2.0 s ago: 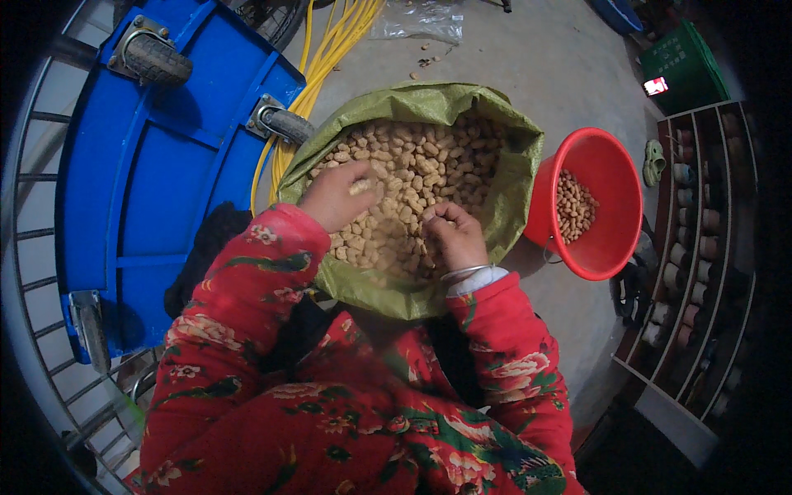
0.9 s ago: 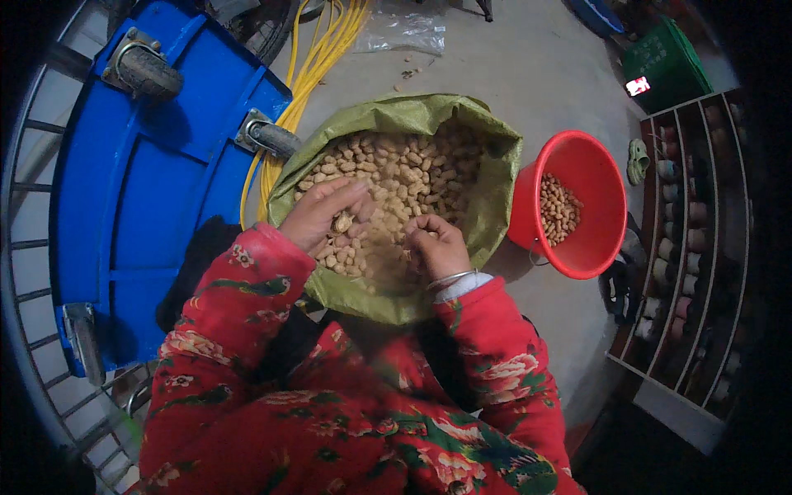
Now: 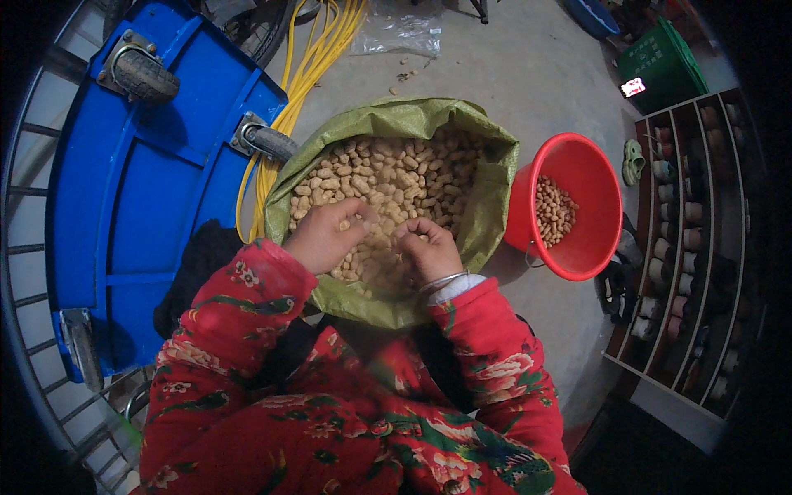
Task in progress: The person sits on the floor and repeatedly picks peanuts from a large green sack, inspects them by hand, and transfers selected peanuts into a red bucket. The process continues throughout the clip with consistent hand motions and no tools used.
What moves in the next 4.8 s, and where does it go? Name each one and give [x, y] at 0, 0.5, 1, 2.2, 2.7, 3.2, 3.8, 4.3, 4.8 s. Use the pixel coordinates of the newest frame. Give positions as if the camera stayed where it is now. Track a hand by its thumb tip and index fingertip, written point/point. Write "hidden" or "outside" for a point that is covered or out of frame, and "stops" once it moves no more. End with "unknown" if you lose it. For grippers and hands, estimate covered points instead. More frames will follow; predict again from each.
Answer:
handful of peanuts: [350, 223] hidden hidden hidden hidden [366, 217] [369, 209] [371, 201] [387, 213]
handful of peanuts: [411, 259] [415, 260] hidden [394, 269] [424, 251] [445, 250] [412, 260] [414, 256] [416, 250]
left hand: [365, 226]/[368, 218] [304, 216]/[318, 205] [323, 251]/[325, 238] [334, 225]/[331, 218] [348, 243]/[345, 233] [375, 236]/[371, 233] [377, 264]/[382, 255] [378, 210]/[373, 194] [390, 224]/[386, 203]
right hand: [400, 235]/[396, 236] [412, 234]/[408, 233] [417, 235]/[414, 232] [385, 253]/[384, 253] [430, 236]/[415, 222] [453, 207]/[441, 214] [414, 261]/[408, 248] [411, 269]/[411, 269] [418, 227]/[410, 228]

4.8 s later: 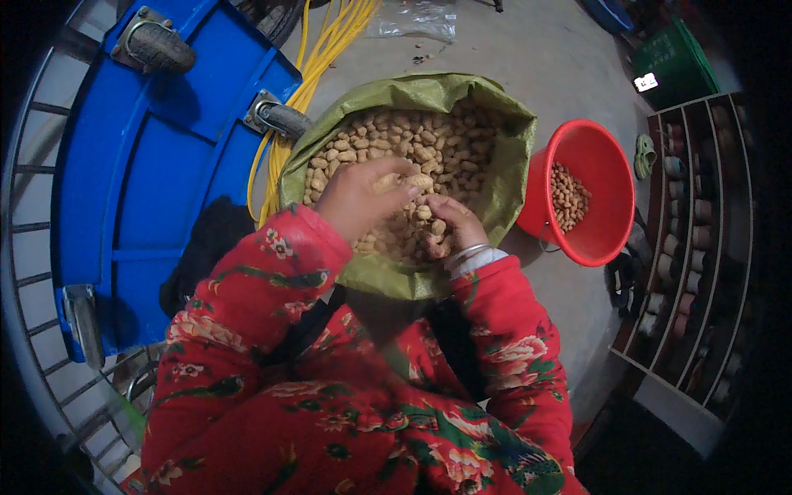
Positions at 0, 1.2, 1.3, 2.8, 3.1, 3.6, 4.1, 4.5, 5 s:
handful of peanuts: [406, 183] [428, 218] [430, 220] hidden hidden hidden hidden hidden hidden
left hand: [410, 193]/[405, 173] [446, 219]/[444, 200] [447, 222]/[445, 205] [386, 181]/[392, 153] [400, 163]/[404, 128] [408, 142]/[390, 117] [413, 196]/[425, 160] [383, 240]/[407, 216] [365, 208]/[381, 192]
right hand: [436, 200]/[427, 202] [429, 200]/[399, 202] [430, 201]/[402, 201] [490, 187]/[482, 167] [437, 182]/[468, 148] [454, 136]/[470, 114] [432, 193]/[441, 151] [420, 251]/[413, 217] [437, 241]/[434, 211]

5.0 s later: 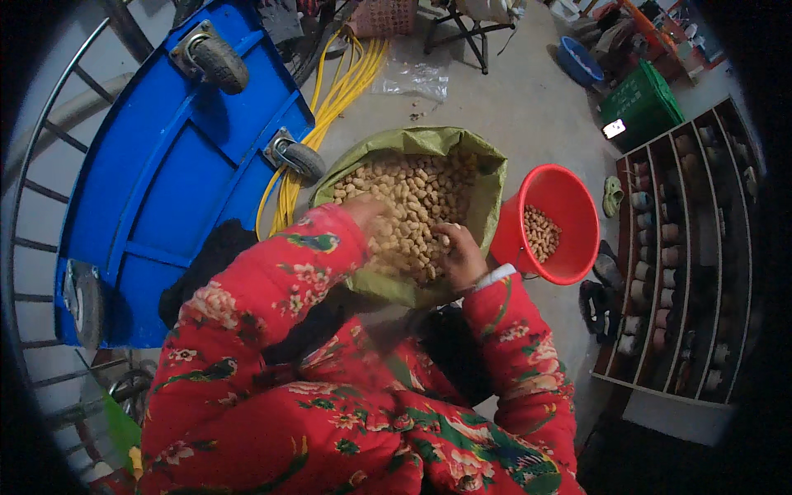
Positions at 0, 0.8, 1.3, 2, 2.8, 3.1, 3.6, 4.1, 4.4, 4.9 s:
handful of peanuts: hidden [422, 230] [429, 239] [430, 240] [428, 245] [446, 252] [442, 256] [439, 259] [445, 241] [425, 261]
handful of peanuts: hidden [375, 209] [356, 203] hidden hidden hidden [390, 231] [393, 245] [395, 252] [389, 244]
left hand: [377, 229]/[390, 217] [371, 207]/[381, 201] [362, 190]/[361, 192] [359, 256]/[368, 247] [390, 246]/[384, 242] [383, 247]/[379, 241] [399, 216]/[405, 218] [385, 283]/[384, 272] [394, 255]/[393, 250] [394, 251]/[397, 236]
right hand: [434, 257]/[432, 231] [420, 236]/[417, 217] [431, 242]/[427, 227] [429, 241]/[426, 224] [434, 234]/[430, 237] [451, 227]/[443, 236] [406, 284]/[407, 272] [436, 243]/[433, 242] [456, 227]/[448, 227] [417, 262]/[417, 250]

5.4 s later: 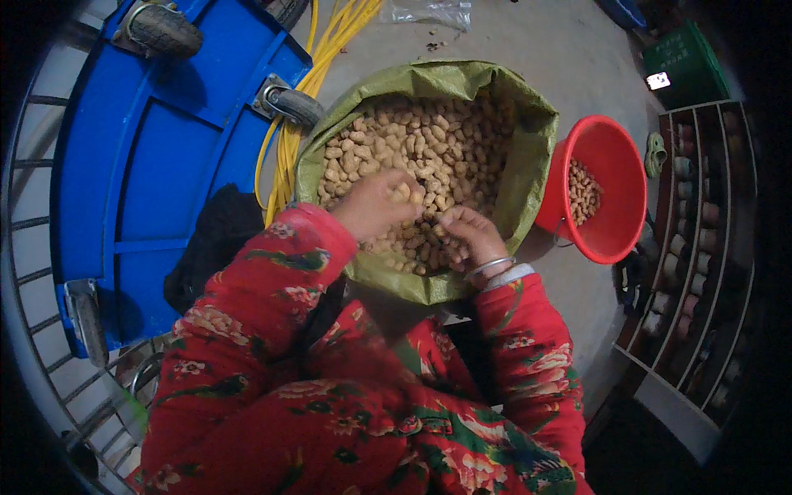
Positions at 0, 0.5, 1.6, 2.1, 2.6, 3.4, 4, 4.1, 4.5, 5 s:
handful of peanuts: [450, 241] [456, 242] hidden [448, 242] [455, 234] [465, 227] [473, 219] [499, 217] hidden hidden
handful of peanuts: [405, 194] [387, 186] hidden [399, 191] hidden hidden hidden hidden hidden hidden
left hand: [414, 212]/[418, 192] [405, 183]/[404, 177] [395, 218]/[396, 202] [423, 198]/[423, 185] [450, 240]/[464, 222] [463, 256]/[477, 214] [478, 238]/[474, 175] [461, 222]/[463, 164] [427, 181]/[423, 145] [399, 224]/[409, 206]
right hand: [444, 223]/[440, 224] [452, 215]/[450, 218] [416, 249]/[422, 241] [443, 215]/[435, 210] [472, 193]/[426, 199] [472, 202]/[443, 195] [490, 192]/[458, 187] [536, 189]/[506, 180] [634, 200]/[614, 179] [434, 249]/[431, 232]

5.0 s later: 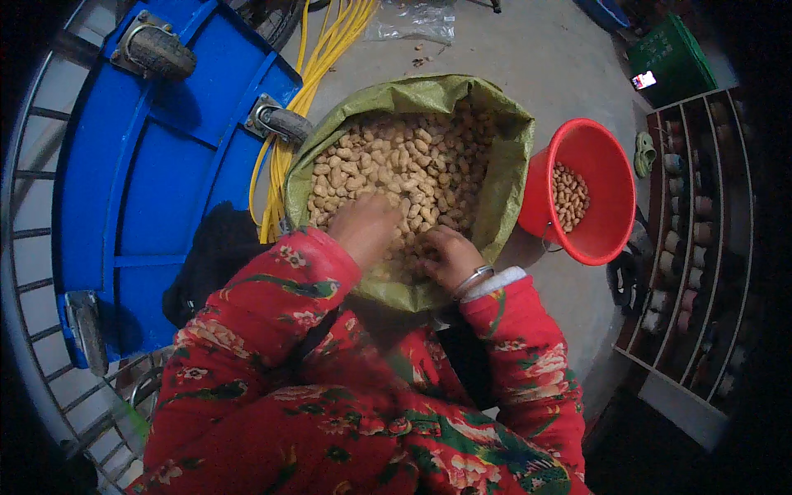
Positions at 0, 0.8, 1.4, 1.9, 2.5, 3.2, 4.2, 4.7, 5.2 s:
handful of peanuts: hidden hidden [447, 235] [436, 233] [413, 249] hidden [444, 236] [456, 220] [450, 226]
left hand: [387, 236]/[395, 218] [384, 245]/[393, 235] [379, 174]/[383, 184] [376, 235]/[372, 225] [385, 198]/[387, 193] [388, 221]/[381, 205] [361, 146]/[366, 157] [366, 218]/[366, 213] [380, 220]/[373, 215]
right hand: [420, 259]/[418, 243] [420, 268]/[413, 250] [447, 202]/[439, 211] [432, 220]/[427, 215] [405, 256]/[404, 244] [403, 262]/[404, 250] [450, 235]/[441, 223] [453, 217]/[448, 196] [440, 222]/[440, 215]

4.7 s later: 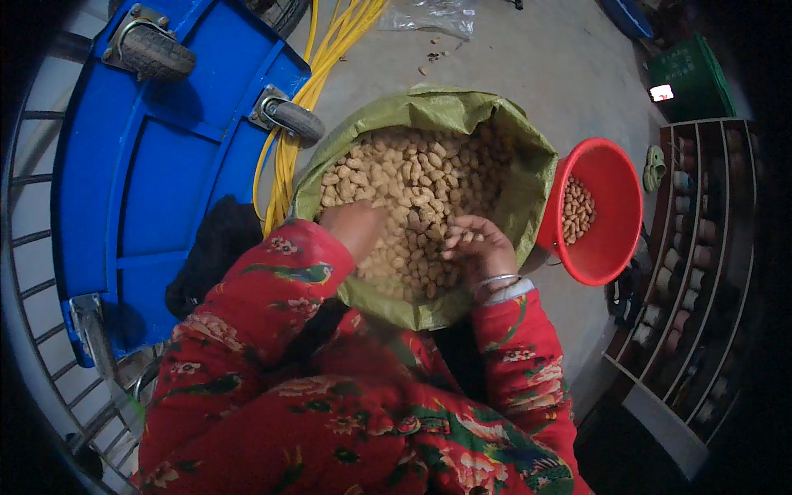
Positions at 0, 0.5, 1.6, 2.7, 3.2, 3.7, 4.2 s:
handful of peanuts: [465, 241] [458, 243] [475, 250] hidden hidden [431, 267] [457, 270]
left hand: [375, 229]/[375, 223] [388, 231]/[381, 225] [398, 216]/[414, 205] [356, 260]/[360, 252] [397, 234]/[395, 224] [386, 191]/[396, 194] [403, 210]/[400, 210]
right hand: [463, 238]/[459, 216] [449, 239]/[449, 231] [489, 220]/[475, 221] [436, 268]/[437, 256] [435, 277]/[438, 256] [425, 264]/[421, 261] [473, 227]/[448, 234]

